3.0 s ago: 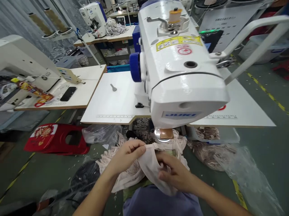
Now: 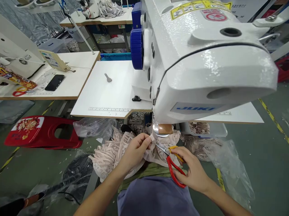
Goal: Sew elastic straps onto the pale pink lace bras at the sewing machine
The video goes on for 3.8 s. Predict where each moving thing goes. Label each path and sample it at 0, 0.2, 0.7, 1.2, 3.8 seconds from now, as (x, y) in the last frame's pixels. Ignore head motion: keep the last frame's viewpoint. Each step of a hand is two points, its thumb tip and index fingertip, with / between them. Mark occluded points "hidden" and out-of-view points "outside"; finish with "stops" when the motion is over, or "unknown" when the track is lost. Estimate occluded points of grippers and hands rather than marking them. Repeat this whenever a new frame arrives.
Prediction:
pale pink lace bra: (156, 154) (154, 155) (155, 151) (162, 151) (166, 136)
red and yellow scissors: (172, 160) (166, 156) (188, 151) (208, 106) (208, 106)
left hand: (150, 137)/(150, 146) (151, 138)/(152, 146) (144, 137)/(146, 140) (147, 140)/(149, 143) (153, 131)/(156, 128)
right hand: (175, 165)/(169, 152) (169, 158)/(163, 148) (187, 148)/(182, 141) (181, 134)/(177, 130) (167, 120)/(166, 116)

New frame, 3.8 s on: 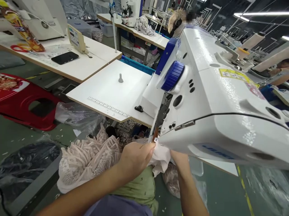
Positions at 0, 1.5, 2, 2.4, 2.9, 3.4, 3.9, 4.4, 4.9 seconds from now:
pale pink lace bra: (159, 157) (154, 191) (146, 198) (152, 171) (165, 195) (161, 184) (150, 214) (151, 192) (161, 181)
pale pink elastic strap: hidden hidden hidden hidden hidden (216, 125) (179, 179) (185, 165) (168, 165)
left hand: (153, 149)/(154, 146) (152, 175)/(146, 179) unknown
right hand: (163, 141)/(162, 136) (149, 211)/(148, 214) (165, 187)/(166, 189) (170, 201)/(168, 194) (207, 140)/(203, 137) (206, 129)/(200, 126) (171, 186)/(166, 182) (186, 170)/(180, 172) (172, 168)/(164, 167)

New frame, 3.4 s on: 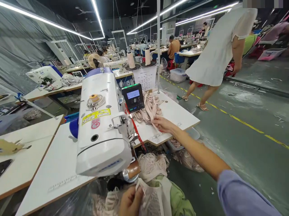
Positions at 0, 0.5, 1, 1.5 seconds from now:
pale pink lace bra: (154, 198) outside outside (149, 198)
pale pink elastic strap: (153, 115) (155, 181) (152, 166) (142, 179)
left hand: (139, 185)/(144, 195) (149, 196)/(145, 214) (139, 193)/(138, 214) (140, 197)/(143, 195)
right hand: (149, 124)/(148, 123) (151, 196)/(150, 195) (153, 169)/(154, 173) (139, 182)/(136, 188)

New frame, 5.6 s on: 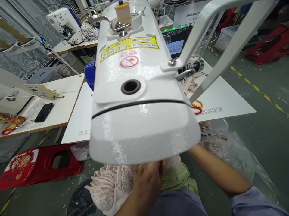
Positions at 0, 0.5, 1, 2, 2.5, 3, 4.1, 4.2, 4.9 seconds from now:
pale pink lace bra: (172, 162) (166, 161) (160, 159) (156, 156) (175, 194) (164, 166) (165, 163) (159, 163) (152, 168)
pale pink elastic strap: hidden hidden hidden hidden hidden (98, 155) hidden hidden (161, 180)

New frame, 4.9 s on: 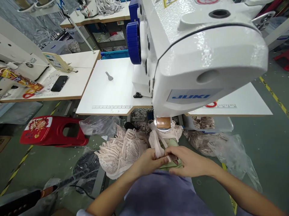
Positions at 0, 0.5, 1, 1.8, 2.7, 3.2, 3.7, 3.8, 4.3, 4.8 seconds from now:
pale pink lace bra: (159, 143) (151, 138) (156, 137) (157, 139) (162, 139) (161, 140) (160, 142) (163, 142) (147, 130) (146, 128)
pale pink elastic strap: (166, 153) (164, 139) (166, 141) (168, 144) (177, 145) (177, 142) (179, 142) (184, 133) (169, 123) (172, 125)
left hand: (172, 158)/(169, 165) (159, 140)/(155, 141) (163, 142)/(163, 140) (165, 145)/(162, 146) (170, 145)/(169, 147) (176, 143)/(164, 145) (162, 146)/(159, 137) (137, 150)/(147, 130) (158, 142)/(163, 129) (159, 137)/(165, 124)
right hand: (168, 163)/(168, 159) (176, 142)/(169, 142) (165, 141)/(163, 142) (167, 145)/(167, 147) (174, 145)/(175, 143) (171, 145)/(172, 147) (175, 144)/(173, 146) (179, 140)/(173, 139) (170, 123)/(181, 122) (172, 121)/(168, 123)

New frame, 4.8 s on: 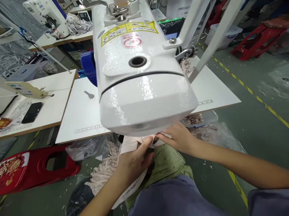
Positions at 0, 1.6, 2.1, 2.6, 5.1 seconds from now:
left hand: (149, 152)/(152, 136) (149, 148)/(148, 135) (150, 148)/(148, 132) (151, 148)/(147, 132) unknown

